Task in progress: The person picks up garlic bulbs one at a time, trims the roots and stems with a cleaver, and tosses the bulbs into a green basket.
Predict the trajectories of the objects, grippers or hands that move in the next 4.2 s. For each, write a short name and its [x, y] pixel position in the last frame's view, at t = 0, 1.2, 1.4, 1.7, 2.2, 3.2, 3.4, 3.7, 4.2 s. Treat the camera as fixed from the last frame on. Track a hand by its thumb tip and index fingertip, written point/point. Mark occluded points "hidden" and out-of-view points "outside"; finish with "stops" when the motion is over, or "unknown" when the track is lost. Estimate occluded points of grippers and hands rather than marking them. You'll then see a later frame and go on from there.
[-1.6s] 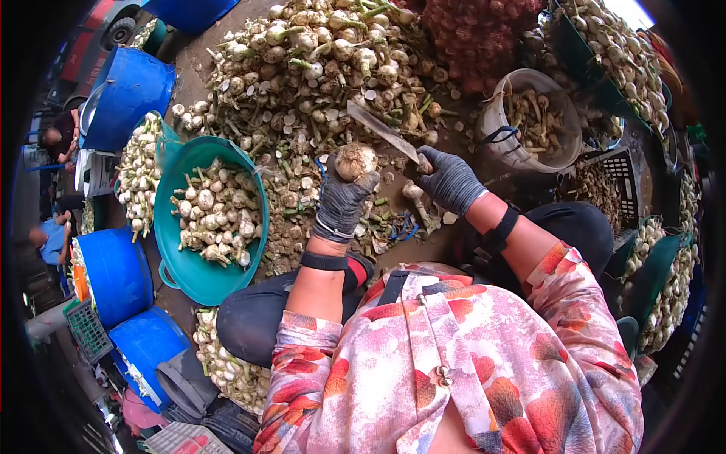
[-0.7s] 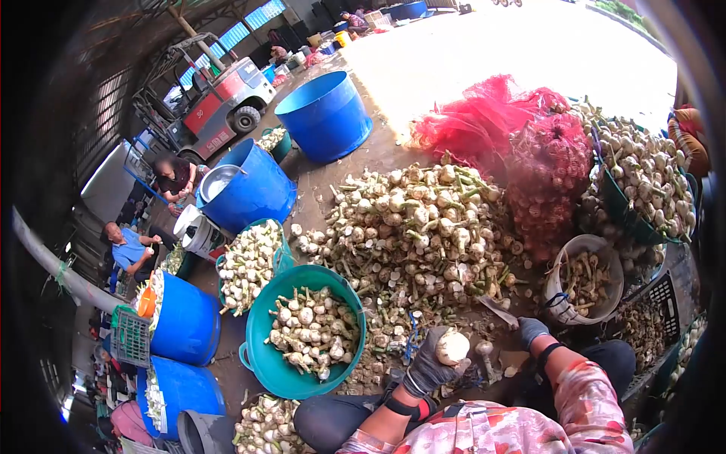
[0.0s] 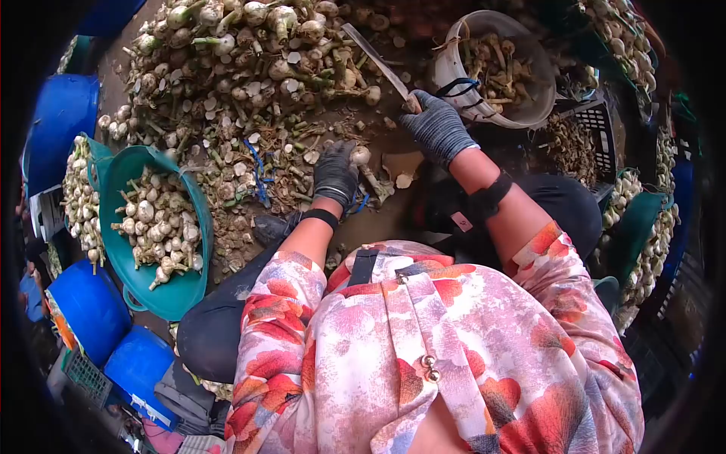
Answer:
cleaver with wooden handle: [380, 66] [334, 141] [309, 117] [320, 73] [275, 198] [272, 142] [290, 147] [318, 108] [293, 162]
garlic bulb: [360, 155] [300, 172] [307, 170] [282, 134] [292, 148] hidden hidden hidden hidden
garlic bulb: [372, 94] [372, 94] [372, 94] [372, 94] [372, 94] [372, 94] [372, 94] [369, 109] [308, 137]
left hand: [349, 161]/[352, 143] [307, 178]/[291, 162] [308, 188]/[292, 162] [278, 174]/[275, 148] [300, 185]/[294, 160] [252, 115]/[253, 110] [374, 102]/[361, 81] [366, 120]/[371, 93] [314, 159]/[301, 139]
right hand: [399, 114]/[405, 101] [364, 178]/[369, 167] [317, 168]/[336, 159] [313, 137]/[323, 145] [339, 196]/[335, 180] [337, 172]/[337, 150] [360, 169]/[353, 149] [372, 138]/[373, 124] [352, 175]/[350, 160]

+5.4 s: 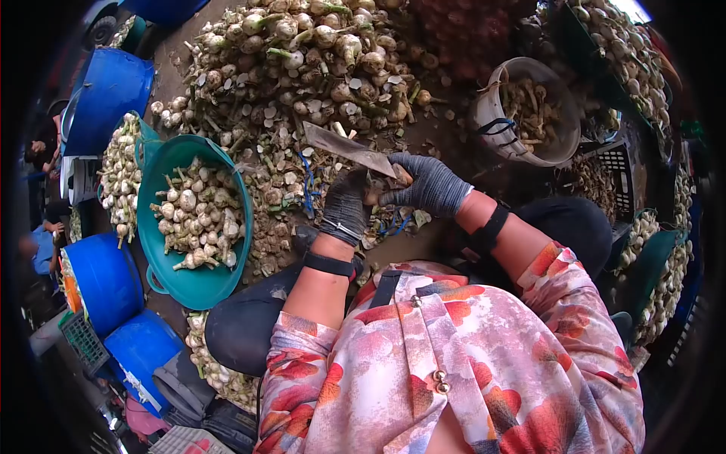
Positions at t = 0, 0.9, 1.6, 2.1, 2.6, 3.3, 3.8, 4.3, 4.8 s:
cleaver with wooden handle: [353, 151] [413, 101] [382, 113] [362, 203] [353, 220] [359, 201] [372, 117] [388, 154] [406, 116]
garlic bulb: [348, 48] [349, 46] [362, 154] [359, 175] [349, 173] [360, 175] [364, 185] [357, 207] [358, 162]
left hand: [378, 184]/[369, 163] [360, 56]/[334, 53] [380, 171]/[374, 144] [376, 207]/[369, 177] [334, 174]/[357, 163] [379, 206]/[357, 163] [381, 200]/[352, 152] [362, 185]/[358, 176] [367, 189]/[352, 147]
right hand: [382, 199]/[382, 166] [413, 136]/[423, 143] [402, 167]/[405, 151] [408, 205]/[403, 189] [410, 215]/[401, 197] [407, 201]/[404, 192] [374, 184]/[375, 173] [410, 185]/[419, 172] [395, 146]/[395, 158]

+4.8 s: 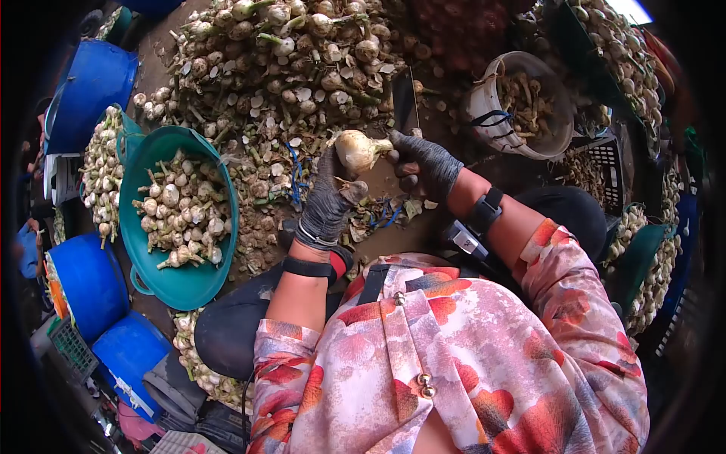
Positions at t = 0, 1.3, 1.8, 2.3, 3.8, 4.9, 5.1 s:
cleaver with wooden handle: [405, 104] [370, 111] [375, 107] [344, 157] [325, 164] [368, 120] [365, 126]
garlic bulb: hidden hidden [320, 111] [341, 137] hidden hidden hidden
left hand: [367, 179]/[349, 135] [187, 148]/[213, 132] [337, 109]/[317, 106] [351, 163]/[346, 142] [334, 170]/[329, 155] [312, 109]/[301, 89] [325, 124]/[320, 119]
right hand: [394, 135]/[393, 148] [401, 151]/[408, 142] [399, 139]/[409, 133] [397, 173]/[396, 160] [373, 188]/[370, 160] [389, 154]/[402, 149] [391, 159]/[402, 151]

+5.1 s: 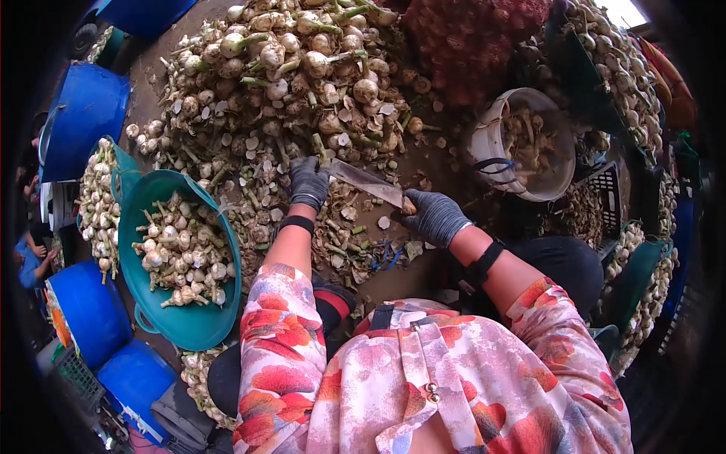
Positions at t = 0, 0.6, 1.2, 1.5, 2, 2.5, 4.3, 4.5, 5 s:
cleaver with wooden handle: [366, 183] [393, 141] [355, 254] [362, 246] [372, 165] [341, 226] [402, 180] [398, 152] [339, 234]
garlic bulb: [321, 162] [357, 226] [359, 216] [360, 218] [364, 225] hidden hidden hidden hidden
garlic bulb: [329, 124] [329, 124] [329, 124] [329, 124] [329, 124] [329, 124] [374, 262] [359, 250] [357, 249]
left hand: [324, 170]/[318, 163] [379, 223]/[357, 193] [373, 238]/[363, 211] [376, 241]/[361, 213] [381, 235]/[348, 206] [356, 231]/[350, 215] [389, 265]/[359, 224] [394, 261]/[357, 214] [363, 233]/[355, 215]
right hand: [394, 220]/[404, 208] [385, 208]/[393, 203] [417, 262]/[411, 245] [414, 247]/[407, 234] [393, 224]/[390, 234] [389, 262]/[387, 231] [426, 217]/[425, 205] [407, 207]/[410, 210] [387, 270]/[382, 231]

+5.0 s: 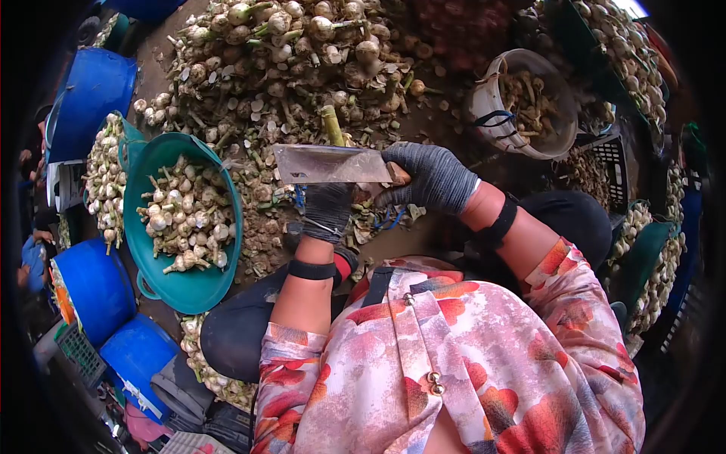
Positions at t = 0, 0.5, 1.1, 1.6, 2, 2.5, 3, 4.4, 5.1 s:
cleaver with wooden handle: [335, 165] [384, 103] [406, 82] [396, 92] [378, 111] [342, 171] [355, 181] [374, 131] [338, 181]
garlic bulb: hidden hidden hidden hidden [361, 127] [355, 150] [357, 158] hidden hidden
left hand: [361, 176]/[354, 159] [209, 153]/[227, 143] [333, 174]/[323, 155] [357, 119]/[337, 111] [373, 133]/[361, 122] [363, 168]/[348, 142] [374, 177]/[359, 147] [328, 169]/[328, 149] [337, 174]/[340, 158]
right hand: [382, 201]/[378, 164] [402, 149]/[410, 145] [406, 124]/[417, 126] [406, 132]/[418, 132] [402, 148]/[411, 137] [393, 187]/[391, 173] [402, 186]/[399, 177] [398, 168]/[405, 158] [389, 195]/[388, 182]

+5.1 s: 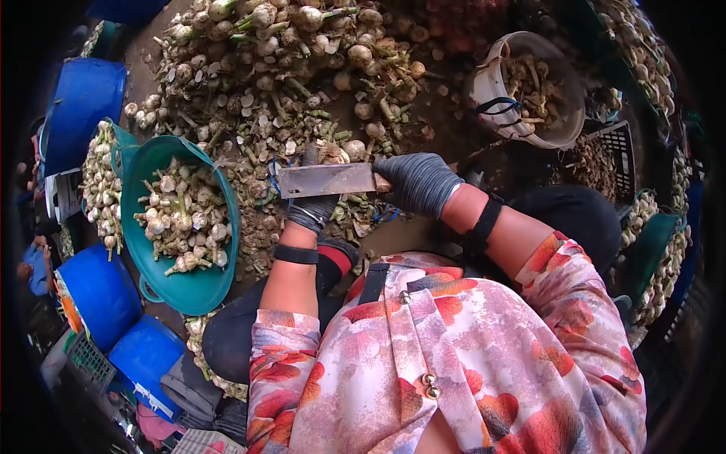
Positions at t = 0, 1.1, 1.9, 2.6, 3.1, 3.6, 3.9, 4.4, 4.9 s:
cleaver with wooden handle: [330, 179] [337, 149] [372, 124] [342, 187] [369, 111] [337, 144] [377, 117] [391, 100] [369, 143]
garlic bulb: [331, 155] [305, 179] hidden hidden hidden hidden hidden hidden hidden
garlic bulb: [355, 149] hidden [361, 143] [348, 157] [304, 160] [299, 179] [159, 229] hidden hidden
garlic bulb: hidden hidden hidden hidden hidden hidden hidden [370, 114] [352, 153]
left hand: [331, 170]/[334, 153] [284, 166]/[297, 150] [360, 156]/[360, 132] [364, 175]/[347, 151] [334, 170]/[300, 143] [273, 172]/[296, 155] [167, 208]/[190, 155] [374, 109]/[363, 97] [367, 159]/[362, 150]
right hand: [385, 192]/[384, 179] [366, 196]/[371, 181] [396, 163]/[404, 153] [397, 193]/[392, 178] [406, 161]/[404, 142] [359, 192]/[366, 176] [387, 163]/[397, 158] [404, 142]/[411, 135] [404, 166]/[408, 161]

